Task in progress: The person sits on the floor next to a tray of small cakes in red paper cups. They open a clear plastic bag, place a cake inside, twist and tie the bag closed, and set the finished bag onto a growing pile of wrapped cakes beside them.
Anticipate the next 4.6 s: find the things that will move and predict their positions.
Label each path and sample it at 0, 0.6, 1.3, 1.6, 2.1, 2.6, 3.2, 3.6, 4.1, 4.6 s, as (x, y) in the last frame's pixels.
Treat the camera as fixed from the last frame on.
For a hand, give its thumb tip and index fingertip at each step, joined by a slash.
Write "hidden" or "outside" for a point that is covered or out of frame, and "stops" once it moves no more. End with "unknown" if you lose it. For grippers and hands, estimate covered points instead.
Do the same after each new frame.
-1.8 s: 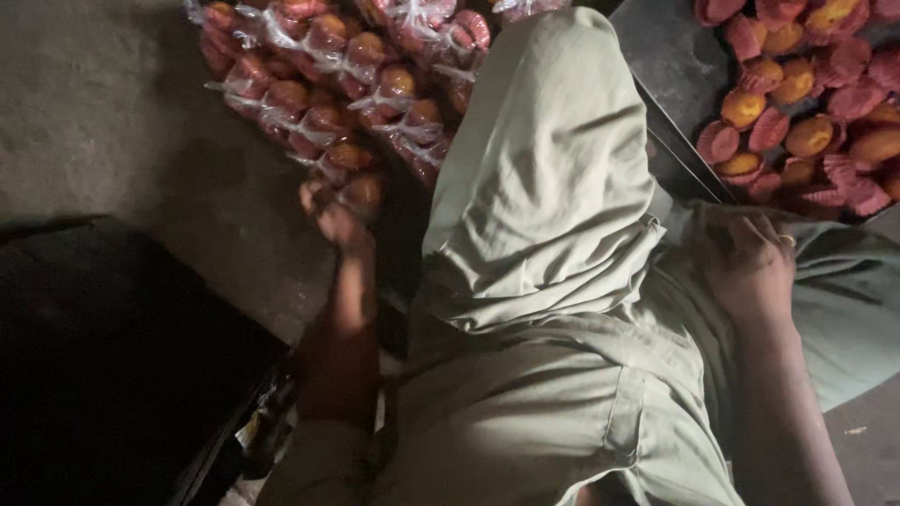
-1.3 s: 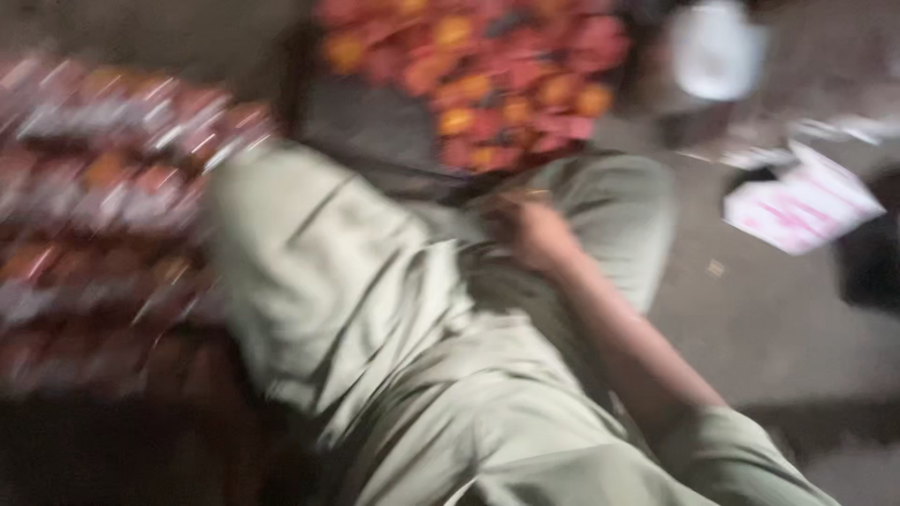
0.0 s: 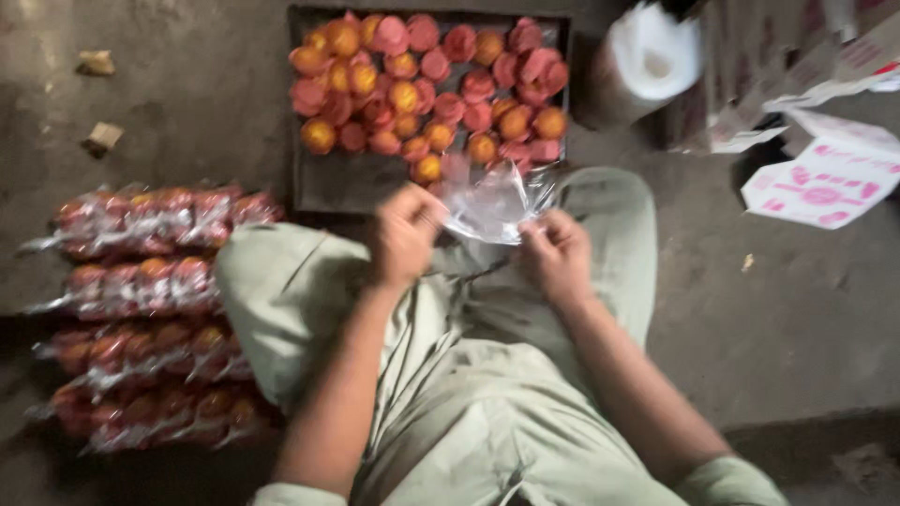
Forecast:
clear plastic bag: (488, 201) (331, 183) (457, 213) (476, 184) (432, 185) (433, 227) (430, 207) (329, 65) (298, 36) (312, 44)
stack of small cakes in red cups: hidden hidden hidden hidden hidden hidden hidden hidden (351, 103) (379, 107)
left hand: (443, 204)/(437, 207) (308, 192)/(295, 188) (431, 229)/(429, 214) (408, 202)/(410, 197) (383, 182)/(381, 192) (409, 217)/(403, 221) (416, 186)/(427, 171) (323, 69)/(292, 45) (317, 79)/(291, 50) (350, 109)/(336, 81)
right hand: (520, 229)/(527, 237) (416, 270)/(411, 248) (489, 199)/(479, 194) (540, 149)/(542, 155) (493, 174)/(506, 166) (471, 229)/(477, 210) (466, 232)/(442, 211) (413, 116)/(406, 97) (358, 109)/(348, 80) (385, 119)/(375, 91)

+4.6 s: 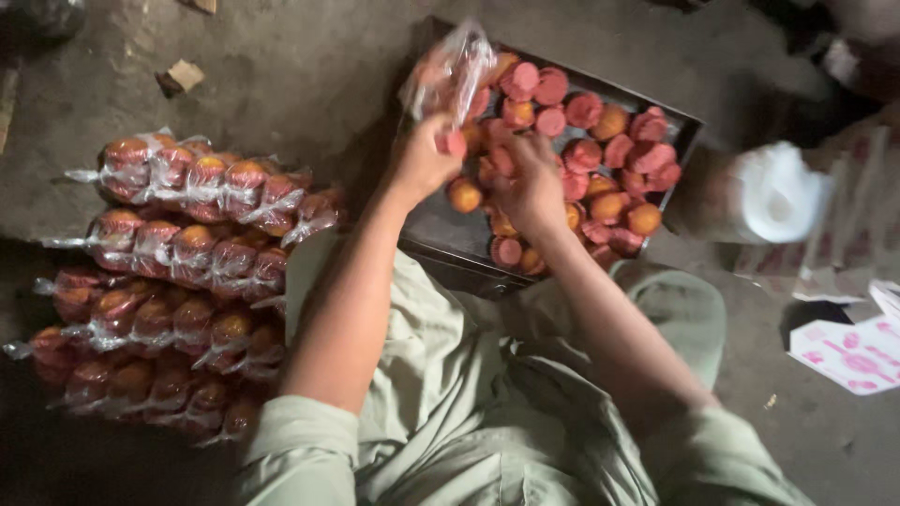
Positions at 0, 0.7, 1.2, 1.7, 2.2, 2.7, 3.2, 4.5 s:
clear plastic bag: (450, 73) (455, 192) (537, 212) (521, 213) (525, 343) (549, 349) (530, 341) (390, 173)
stack of small cakes in red cups: (498, 162) (548, 244) (560, 277) (554, 283) (585, 352) (553, 351) (526, 349) (387, 171)
left hand: (462, 149)/(458, 116) (476, 247)/(477, 228) (536, 269)/(540, 249) (530, 257)/(536, 239) (522, 311)/(545, 299) (567, 319)/(599, 310) (518, 305)/(544, 296) (354, 181)/(367, 143)
right hand: (498, 174)/(501, 146) (527, 240)/(551, 210) (577, 292)/(591, 256) (536, 303)/(585, 269) (571, 383)/(599, 354) (546, 312)/(530, 306) (547, 341)/(532, 331) (500, 163)/(526, 137)

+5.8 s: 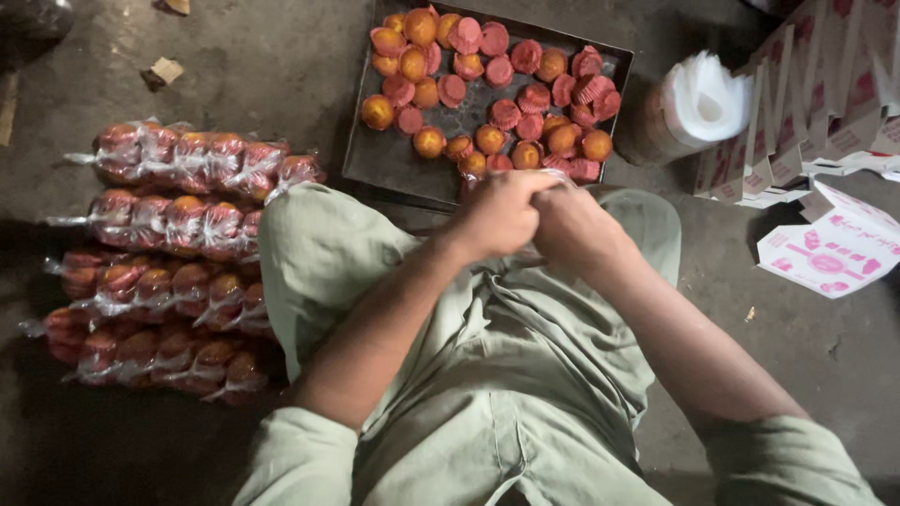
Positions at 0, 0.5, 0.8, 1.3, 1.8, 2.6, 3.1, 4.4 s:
clear plastic bag: (551, 177) (606, 270) (597, 265) (618, 301) (492, 305) (615, 286) (606, 296) (277, 369)
left hand: (530, 205)/(562, 182) (693, 350)/(703, 349) (676, 341)/(685, 335) (614, 290)/(617, 281) (486, 330)/(479, 334) (634, 321)/(642, 276) (611, 327)/(646, 284) (254, 372)/(230, 376)
right hand: (547, 233)/(543, 230) (623, 318)/(635, 290) (635, 343)/(646, 305) (643, 336)/(647, 323) (537, 336)/(522, 319) (636, 304)/(645, 281) (616, 348)/(609, 310) (481, 242)/(479, 226)

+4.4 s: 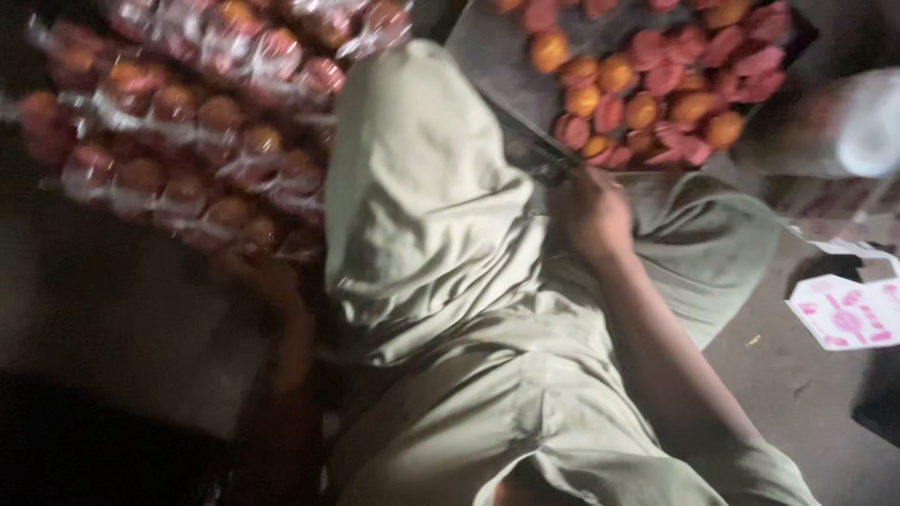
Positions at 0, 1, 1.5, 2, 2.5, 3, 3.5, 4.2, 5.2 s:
clear plastic bag: (297, 245) (299, 273) stops
clear plastic bag: hidden (610, 173) (603, 155) (617, 128) (606, 142) (622, 171) outside outside (661, 98)
stack of small cakes in red cups: hidden hidden hidden hidden hidden hidden (771, 57) (690, 84) (643, 171)
left hand: (267, 239)/(239, 234) (591, 114)/(595, 131) (561, 104)/(554, 114) (554, 72)/(539, 98) (584, 135)/(565, 123) (609, 174)/(628, 156) (579, 32)/outside (610, 71)/(628, 41) (624, 147)/(629, 134)
right hand: (566, 189)/(571, 170) (638, 180)/(653, 185) (658, 183)/(674, 182) (711, 133)/(732, 124) (623, 186)/(640, 181) (594, 218)/(594, 186) (752, 62)/(811, 23) (687, 108)/(720, 66) (668, 187)/(689, 157)

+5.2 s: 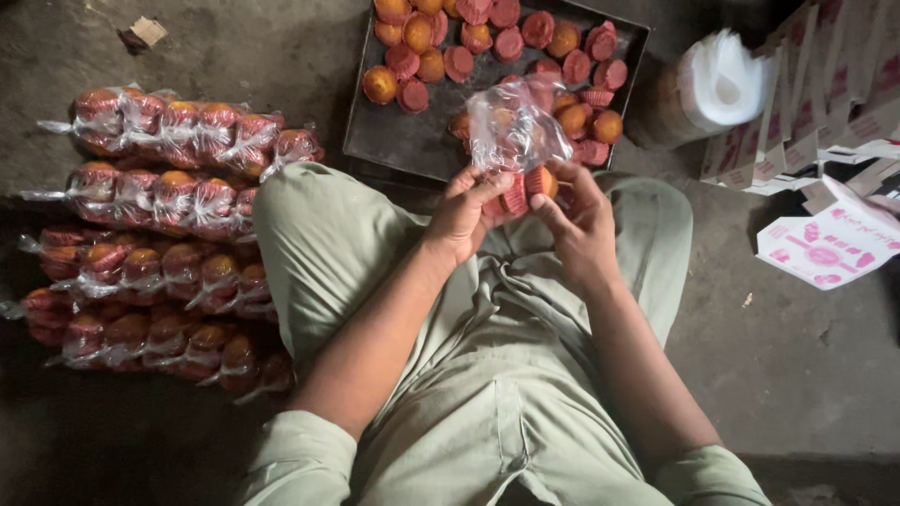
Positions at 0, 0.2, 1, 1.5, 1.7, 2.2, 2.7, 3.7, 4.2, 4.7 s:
clear plastic bag: (515, 129) (503, 125) (497, 126) (486, 188) (500, 230) (544, 232) (491, 109) (423, 53) (461, 87) (539, 222)
stack of small cakes in red cups: (523, 190) (520, 184) (530, 174) (571, 178) (515, 199) (541, 237) (485, 110) (417, 55) (455, 91) hidden
stack of small cakes in red cups: hidden hidden hidden hidden hidden hidden hidden (512, 79) (554, 69) hidden
left hand: (502, 176)/(507, 165) (501, 171)/(508, 159) (506, 173)/(510, 162) (458, 198)/(463, 183) (498, 206)/(519, 199) (567, 180)/(584, 177) (453, 108)/(483, 77) (388, 63)/(404, 26) (428, 99)/(455, 62) (535, 176)/(571, 155)
right hand: (541, 196)/(549, 167) (529, 192)/(551, 168) (520, 185)/(558, 164) (548, 208)/(602, 164) (528, 229)/(525, 200) (536, 214)/(529, 204) (574, 64)/(576, 64) (512, 103)/(514, 65) (529, 100)/(568, 51) (545, 209)/(535, 189)

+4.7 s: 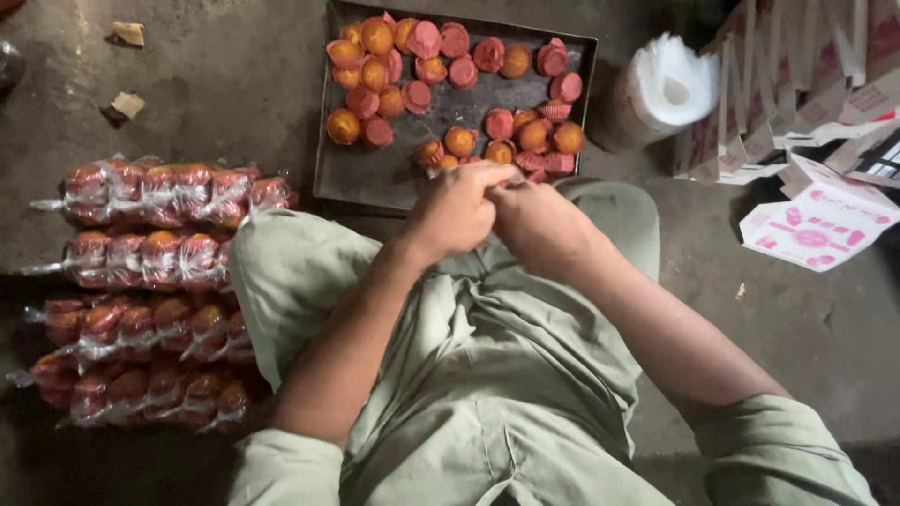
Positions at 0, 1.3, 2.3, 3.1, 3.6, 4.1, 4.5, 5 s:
clear plastic bag: (495, 246) (597, 309) (520, 252) (595, 280) (578, 286) (385, 344) (231, 427) hidden
left hand: (484, 203)/(518, 178) (588, 296)/(593, 287) (510, 295)/(521, 298) (605, 326)/(630, 270) (592, 321)/(619, 282) (364, 358)/(369, 362) (178, 425)/(200, 422) (285, 400)/(279, 397)
right hand: (504, 231)/(492, 213) (622, 340)/(625, 330) (534, 323)/(533, 272) (633, 286)/(639, 294) (608, 338)/(587, 303) (440, 348)/(416, 323) (401, 313)/(388, 291) (450, 290)/(449, 278)

